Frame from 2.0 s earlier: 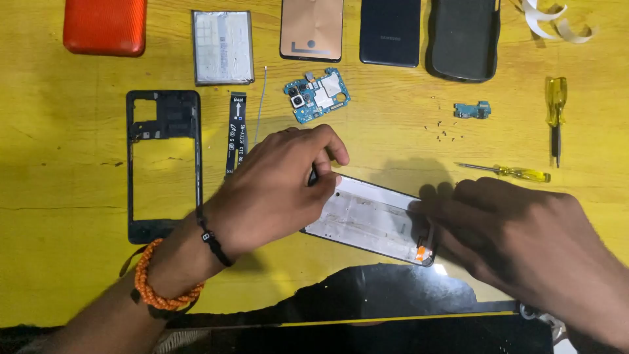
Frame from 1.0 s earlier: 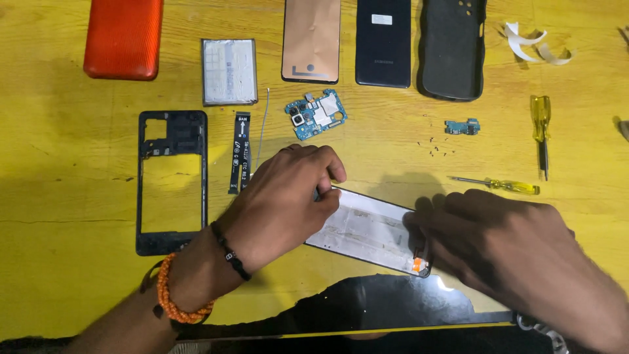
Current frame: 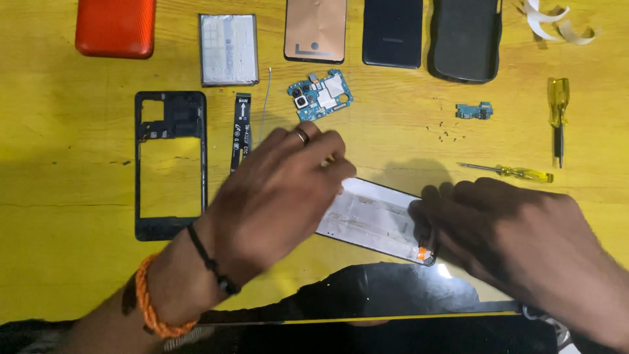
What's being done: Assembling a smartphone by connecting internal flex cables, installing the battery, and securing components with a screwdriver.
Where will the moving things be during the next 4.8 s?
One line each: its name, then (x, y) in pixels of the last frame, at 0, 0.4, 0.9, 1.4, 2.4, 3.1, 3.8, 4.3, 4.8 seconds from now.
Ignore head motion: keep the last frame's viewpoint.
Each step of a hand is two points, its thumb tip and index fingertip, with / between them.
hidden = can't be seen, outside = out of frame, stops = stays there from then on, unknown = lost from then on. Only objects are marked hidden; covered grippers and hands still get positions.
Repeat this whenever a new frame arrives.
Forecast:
phone display chassis with silver plate and orange flex: (371, 220) (370, 219) (375, 219) (386, 224) (383, 226) (388, 221) (388, 221) (388, 221) (388, 216)
roll of double-sided tape: hidden hidden hidden hidden hidden (463, 253) (444, 265) (480, 256) outside
left hand: (318, 183)/(343, 177) (333, 249)/(352, 190) (354, 255)/(363, 190) (381, 259)/(410, 209) (380, 263)/(412, 209) (453, 344)/(438, 193) (433, 304)/(467, 230) (455, 299)/(503, 250) (347, 248)/(376, 184)
right hand: (419, 234)/(420, 209) (429, 240)/(415, 207) (434, 241)/(423, 203) (450, 217)/(455, 202) (440, 228)/(443, 217) (472, 304)/(477, 273) (436, 315)/(537, 233) (475, 294)/(470, 295) (605, 169)/(622, 184)

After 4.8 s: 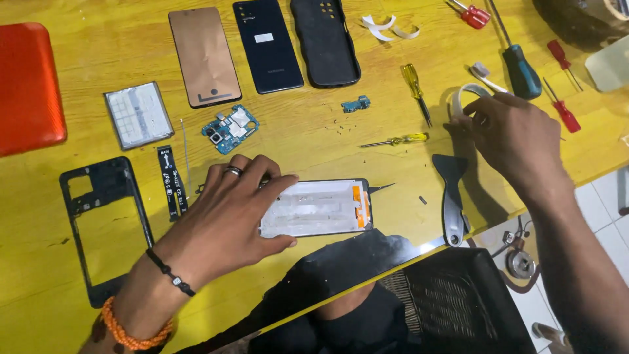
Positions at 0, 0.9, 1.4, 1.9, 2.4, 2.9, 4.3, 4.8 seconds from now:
phone display chassis with silver plate and orange flex: (314, 207) (307, 205) (306, 202) (304, 191) (305, 185) (305, 186) (306, 189) (305, 181)
small yellow screwdriver with thin shaft: (396, 141) (396, 141) (396, 141) (396, 141) (396, 141) (396, 141) (382, 136) (367, 158)
left hand: (291, 246)/(295, 185) (290, 244)/(268, 195) (284, 236)/(263, 186) (274, 199)/(274, 167) (311, 240)/(288, 165) (308, 241)/(291, 173) (308, 235)/(296, 174) (317, 206)/(299, 205)
right hand: (460, 119)/(476, 126) (350, 207)/(338, 179) (346, 210)/(340, 180) (345, 226)/(337, 199) (422, 132)/(416, 121) (421, 104)/(425, 92) (387, 137)/(380, 135) (339, 189)/(324, 182)

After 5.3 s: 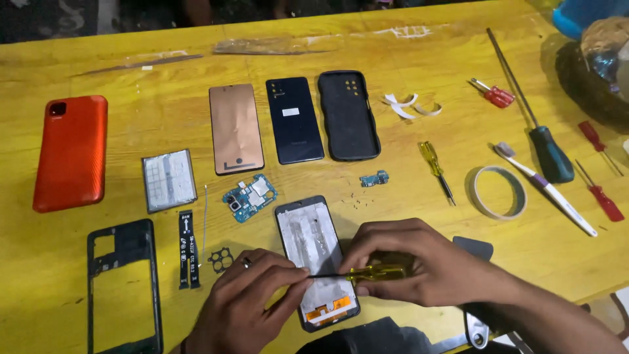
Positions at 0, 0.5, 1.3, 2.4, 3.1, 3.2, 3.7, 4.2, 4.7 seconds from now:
small yellow screwdriver with thin shaft: (359, 274) (369, 192) (361, 190) (361, 186) (358, 188) (358, 189) (362, 190) (359, 191) (355, 195)
left hand: (310, 282)/(302, 278) (337, 333)/(328, 246) (334, 335)/(323, 252) (336, 338)/(324, 249) stops
right hand: (355, 292)/(340, 272) (364, 201)/(355, 198) (344, 202)/(352, 190) (345, 193)/(350, 186) (344, 199)/(348, 189) (343, 200)/(347, 191) (345, 198)/(353, 192) (342, 200)/(349, 194) (338, 206)/(341, 199)

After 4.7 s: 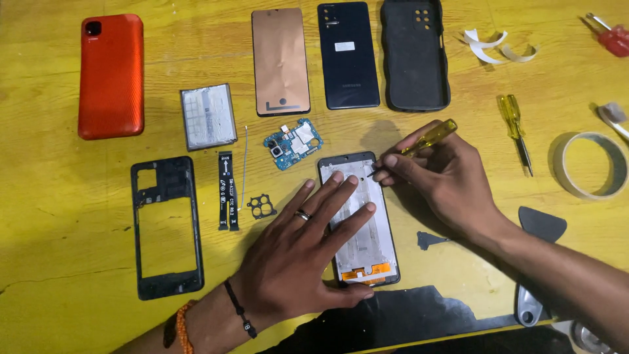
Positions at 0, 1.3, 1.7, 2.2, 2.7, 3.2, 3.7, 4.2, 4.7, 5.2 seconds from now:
small yellow screwdriver with thin shaft: (411, 148) (420, 147) (414, 149) (420, 147) (422, 147) (422, 148) (397, 154) (436, 120) (414, 135) (418, 137)
right hand: (388, 159)/(393, 152) (397, 153)/(411, 148) (388, 161)/(398, 154) (395, 153)/(415, 146) (396, 153)/(417, 146) (398, 155)/(412, 147) (389, 176)/(384, 170) (409, 131)/(403, 141) (394, 145)/(389, 145) (396, 144)/(395, 144)

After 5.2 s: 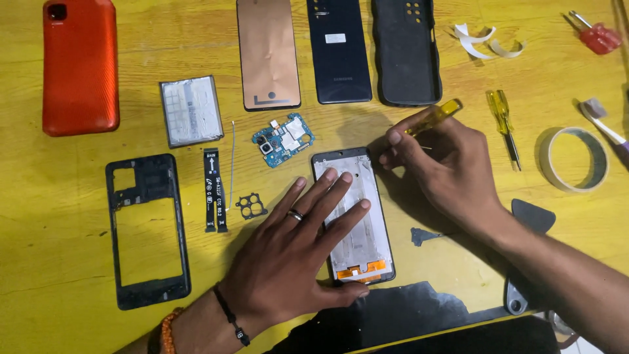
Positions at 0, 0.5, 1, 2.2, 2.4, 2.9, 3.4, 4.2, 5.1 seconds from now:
small yellow screwdriver with thin shaft: (415, 130) (409, 135) (413, 131) (364, 159) (369, 159) (362, 165) (380, 180) outside (625, 22)
white tape backing strip: hidden hidden hidden hidden hidden hidden hidden (520, 95) (510, 46)
left hand: (371, 292)/(369, 203) (370, 291)/(368, 202) (370, 292)/(370, 202) (368, 292)/(366, 204) (368, 292)/(367, 205) (366, 292)/(367, 205) (365, 294)/(363, 208) (366, 286)/(351, 219) (364, 288)/(351, 228)
right hand: (392, 137)/(391, 138) (385, 145)/(383, 145) (387, 142)/(385, 144) (363, 172)/(382, 169) (367, 173)/(381, 167) (365, 178)/(377, 166) (381, 195)/(380, 194) (589, 52)/(586, 59) (597, 13)/(596, 25)

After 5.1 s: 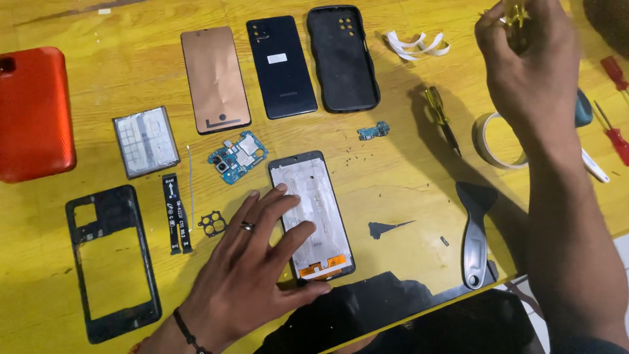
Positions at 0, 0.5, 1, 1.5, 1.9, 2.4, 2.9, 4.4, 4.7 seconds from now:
phone display chassis with silver plate and orange flex: (312, 217) (311, 224) (311, 220) (307, 224) (312, 221) (319, 249) (324, 230) (323, 226) (321, 223)
small yellow screwdriver with thin shaft: (513, 18) (517, 20) (448, 59) (339, 257) (348, 262) (378, 215) (362, 176) (495, 41) (431, 87)
left hand: (329, 287)/(308, 232) (269, 226)/(282, 184) (317, 170)/(315, 157) (321, 160)/(314, 159) (271, 196)/(344, 158) (280, 275)/(286, 211) (305, 268)/(286, 205) (312, 270)/(298, 209) (301, 262)/(302, 198)
right hand: (491, 13)/(492, 23) (499, 21)/(501, 25) (442, 64)/(437, 67) (341, 283)/(330, 253) (360, 272)/(337, 257) (367, 247)/(357, 227) (355, 194)/(346, 182) outside (416, 96)/(435, 64)

